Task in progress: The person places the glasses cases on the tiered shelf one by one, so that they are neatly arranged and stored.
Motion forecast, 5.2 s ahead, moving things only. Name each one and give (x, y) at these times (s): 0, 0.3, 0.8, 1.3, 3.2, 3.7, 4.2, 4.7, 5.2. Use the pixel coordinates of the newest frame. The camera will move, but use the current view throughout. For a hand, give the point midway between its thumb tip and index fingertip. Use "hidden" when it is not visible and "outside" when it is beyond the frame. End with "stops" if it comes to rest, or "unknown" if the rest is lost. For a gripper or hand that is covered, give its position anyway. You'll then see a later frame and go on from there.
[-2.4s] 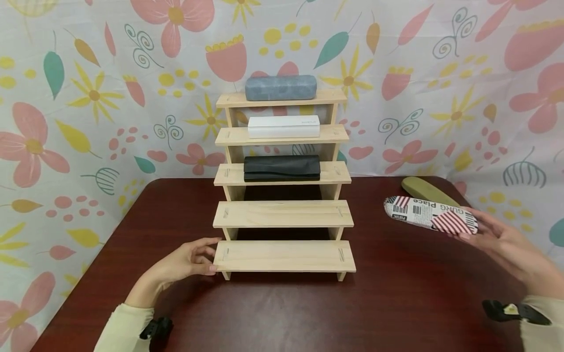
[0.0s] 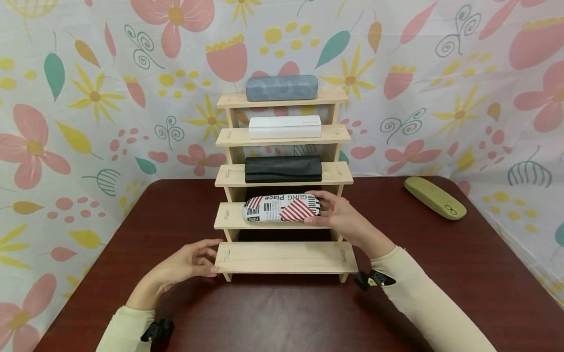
olive green glasses case: (435, 198) (435, 198) (435, 198) (435, 198) (434, 197) (435, 196) (435, 194) (424, 197) (412, 206)
right hand: (314, 206) (315, 209) (322, 208) (361, 196) (459, 204) (458, 199) (460, 202) (455, 204) (445, 211)

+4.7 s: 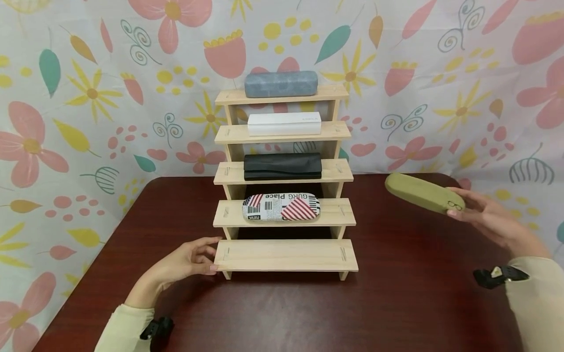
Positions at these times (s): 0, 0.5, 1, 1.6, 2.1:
olive green glasses case: (425, 195) (413, 203) (390, 213) (353, 231) (310, 250)
right hand: (456, 201) (446, 209) (425, 217) (389, 233) (345, 249)

